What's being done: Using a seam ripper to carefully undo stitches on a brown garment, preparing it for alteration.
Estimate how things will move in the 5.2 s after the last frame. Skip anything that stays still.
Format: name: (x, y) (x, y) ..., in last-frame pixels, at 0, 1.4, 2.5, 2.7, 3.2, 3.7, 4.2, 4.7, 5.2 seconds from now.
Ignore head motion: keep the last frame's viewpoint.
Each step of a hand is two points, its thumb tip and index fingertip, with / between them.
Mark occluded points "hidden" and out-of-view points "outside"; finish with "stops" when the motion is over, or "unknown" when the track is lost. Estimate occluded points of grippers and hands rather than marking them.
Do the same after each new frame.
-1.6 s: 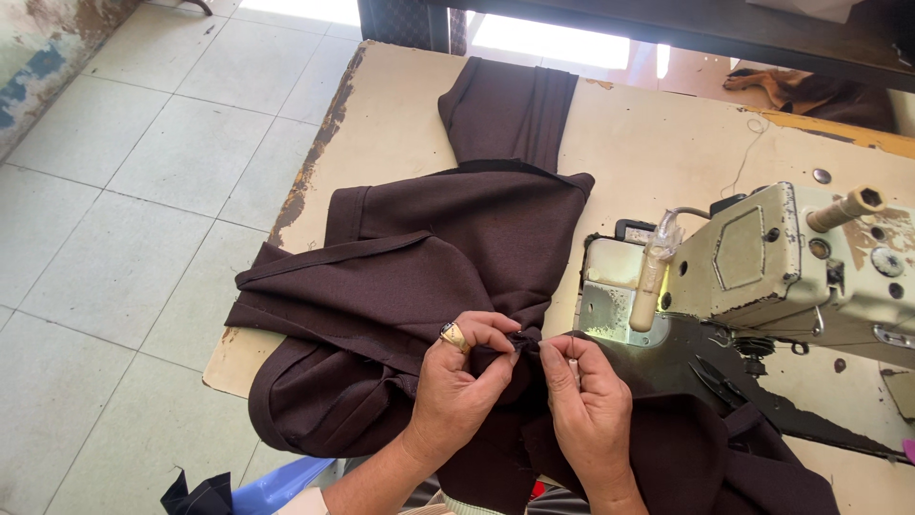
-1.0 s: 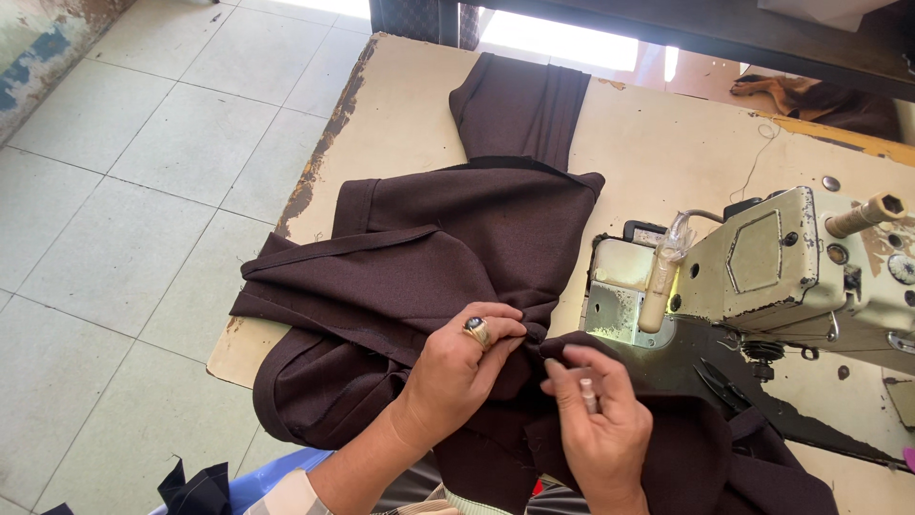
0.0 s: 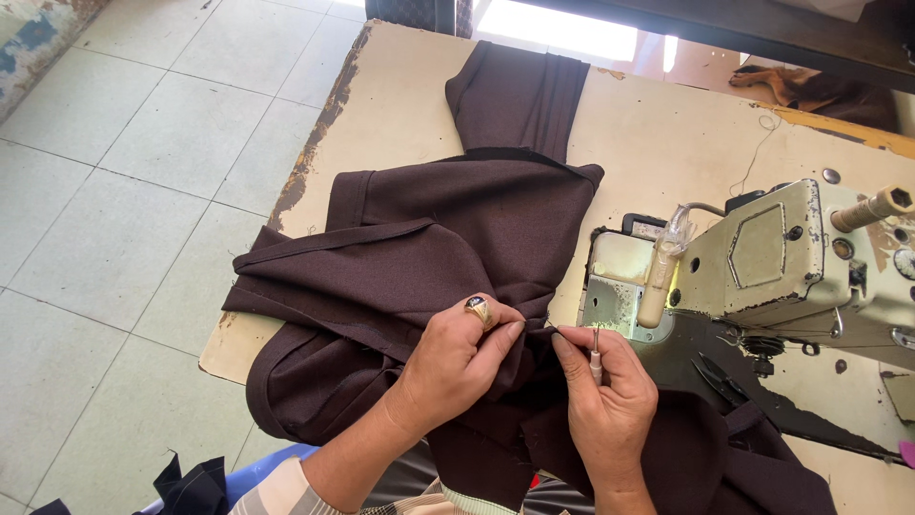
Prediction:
seam ripper: (595, 362) (547, 353) (544, 350) (546, 347) (548, 351) (549, 355) (545, 355) (546, 353) (547, 345)
left hand: (518, 326)/(523, 325) (529, 324)/(543, 323) (527, 323)/(542, 322) (529, 327)/(542, 324) stops
right hand: (562, 340)/(565, 332) (551, 366)/(558, 326) (546, 362)/(552, 329) (547, 357)/(555, 328) (561, 348)/(554, 327) (550, 369)/(551, 342) (548, 369)/(548, 347) (548, 367)/(549, 344) (549, 359)/(550, 346)

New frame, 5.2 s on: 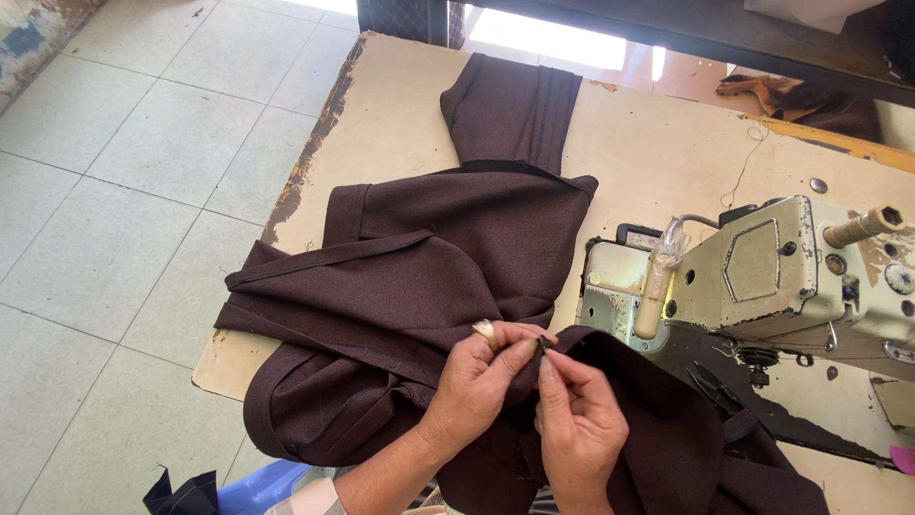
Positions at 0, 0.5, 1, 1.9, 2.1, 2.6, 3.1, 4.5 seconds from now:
seam ripper: (543, 356) (560, 361) (576, 366) (579, 360) (570, 362) (546, 365) (549, 358) (589, 370)
left hand: (528, 342)/(544, 337) (532, 340)/(540, 342) (545, 357)/(530, 348) (529, 349)/(529, 356) (535, 350)/(533, 356) (526, 347)/(529, 350) (530, 355)/(530, 363) (514, 350)/(523, 352)
right hand: (545, 370)/(546, 358) (570, 341)/(547, 324) (548, 354)/(547, 344) (557, 345)/(546, 339) (570, 353)/(568, 315) (548, 378)/(558, 327) (549, 371)/(556, 327) (562, 353)/(559, 350)

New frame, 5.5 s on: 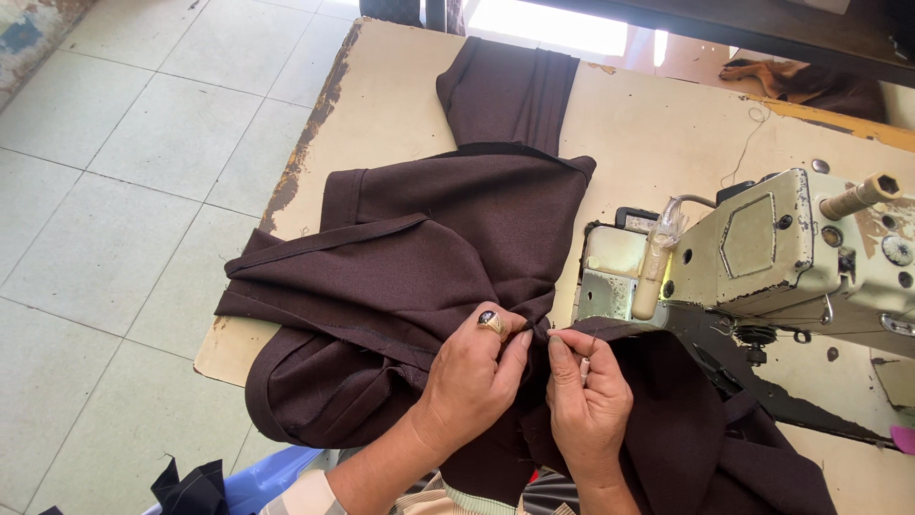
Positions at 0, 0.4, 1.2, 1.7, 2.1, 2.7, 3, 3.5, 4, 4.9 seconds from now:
seam ripper: (585, 363) (544, 356) (538, 327) (563, 353) (607, 392) (607, 379) (612, 384) (591, 375) (573, 363) (545, 345)
left hand: (522, 332)/(521, 330) (522, 334)/(524, 344) (524, 346)/(527, 354) (505, 349)/(499, 354) (504, 357)/(522, 319) (526, 365)/(544, 351) (559, 361)/(557, 336) (543, 344)/(538, 336) (531, 325)/(540, 325) (534, 321)/(537, 321)
right hand: (557, 344)/(554, 338) (545, 372)/(560, 308) (548, 340)/(538, 340) (537, 341)/(537, 336) (578, 369)/(582, 360) (583, 354)/(588, 343) (594, 350)/(596, 346) (556, 351)/(553, 345) (602, 348)/(596, 315) (538, 358)/(555, 315)

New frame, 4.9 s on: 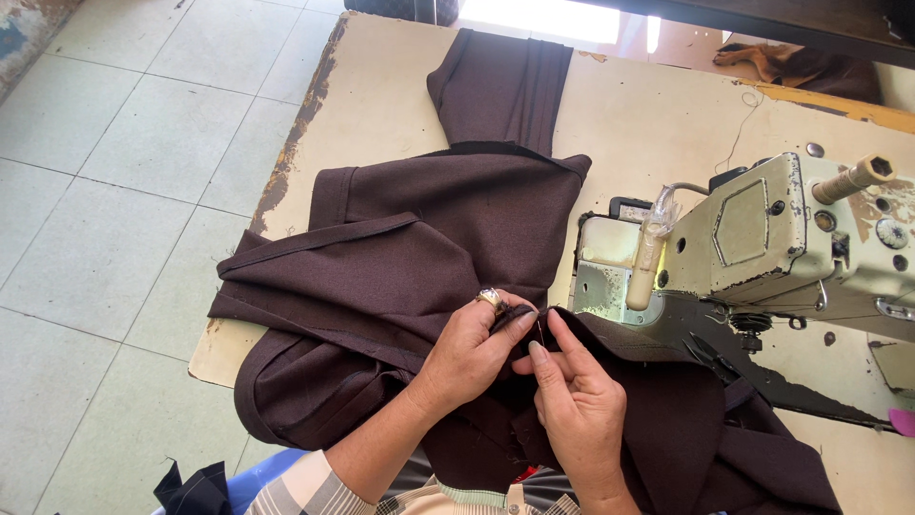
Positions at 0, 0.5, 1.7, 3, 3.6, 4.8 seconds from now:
seam ripper: (542, 340) (542, 320) (545, 337) hidden (600, 397) (578, 399)
left hand: (530, 316)/(533, 317) (537, 329)/(537, 328) (524, 305)/(528, 305) (526, 309)/(529, 304) (483, 370)/(486, 367) (495, 382)/(522, 349)
right hand: (536, 354)/(552, 310) (545, 333)/(550, 332) (551, 355)/(570, 298) (531, 355)/(538, 350) (566, 366)/(567, 355) (538, 389)/(536, 380)

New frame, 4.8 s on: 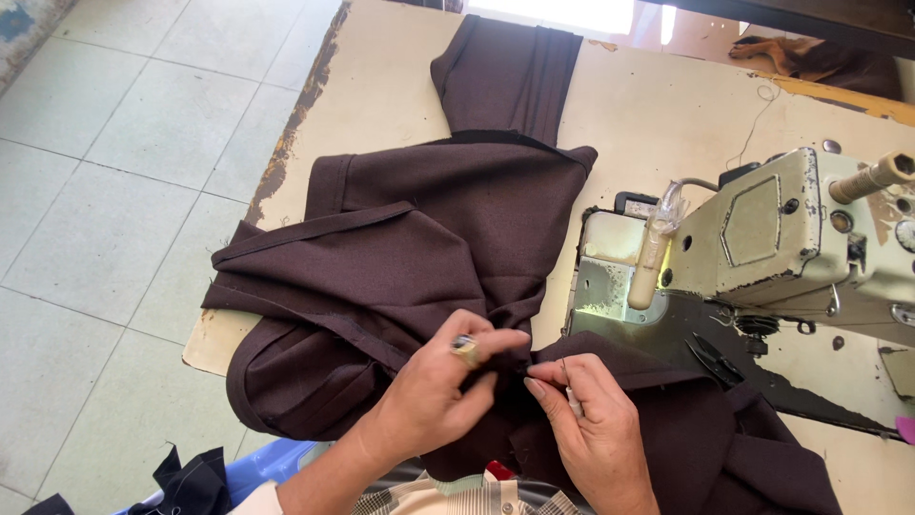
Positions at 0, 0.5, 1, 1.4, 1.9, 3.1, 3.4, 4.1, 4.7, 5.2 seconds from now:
dark brown garment: (448, 279) (444, 269) (434, 279) (471, 251) (449, 272) (442, 260) stops
seam ripper: (573, 398) (569, 398) (545, 371) (613, 342) (592, 356) (538, 397) (542, 386) (550, 361) (567, 366) (573, 378)
left hand: (488, 378)/(516, 345) (472, 334)/(492, 327) (527, 189)/(499, 156) (478, 7)/(471, 17) (420, 325)/(426, 330) (461, 312)/(445, 337) (470, 304)/(475, 298) (464, 329)/(478, 317) (497, 331)/(502, 327) (505, 342)/(502, 326)
right hand: (533, 386)/(531, 376) (536, 377)/(530, 363) (509, 347)/(503, 349) (580, 317)/(586, 323) (552, 331)/(557, 308) (499, 362)/(503, 348) (484, 399)/(481, 386) (520, 327)/(518, 320) (533, 328)/(530, 324) (540, 331)/(538, 325)

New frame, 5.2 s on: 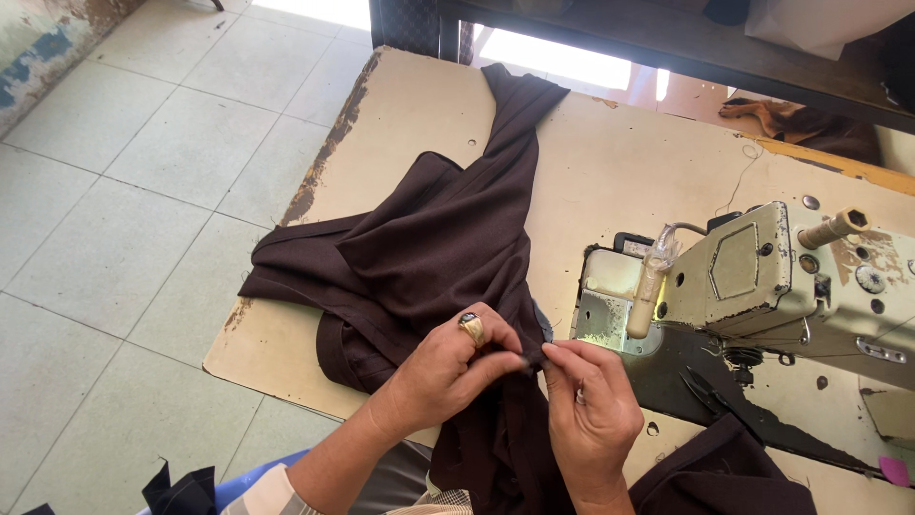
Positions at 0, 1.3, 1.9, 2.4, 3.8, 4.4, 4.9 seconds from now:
seam ripper: (580, 396) (537, 383) (562, 355) (593, 392) (588, 383) (635, 374) (590, 388)
left hand: (520, 359)/(517, 346) (517, 364)/(520, 362) (516, 346)/(520, 348) (526, 360)/(517, 360) (525, 370)/(540, 353) (500, 366)/(520, 335) (533, 373)/(527, 364)
right hand: (550, 352)/(549, 346) (529, 397)/(546, 348) (561, 356)/(534, 351) (568, 378)/(563, 372) (564, 359)/(572, 357) (602, 357)/(587, 362) (565, 364)/(558, 349)

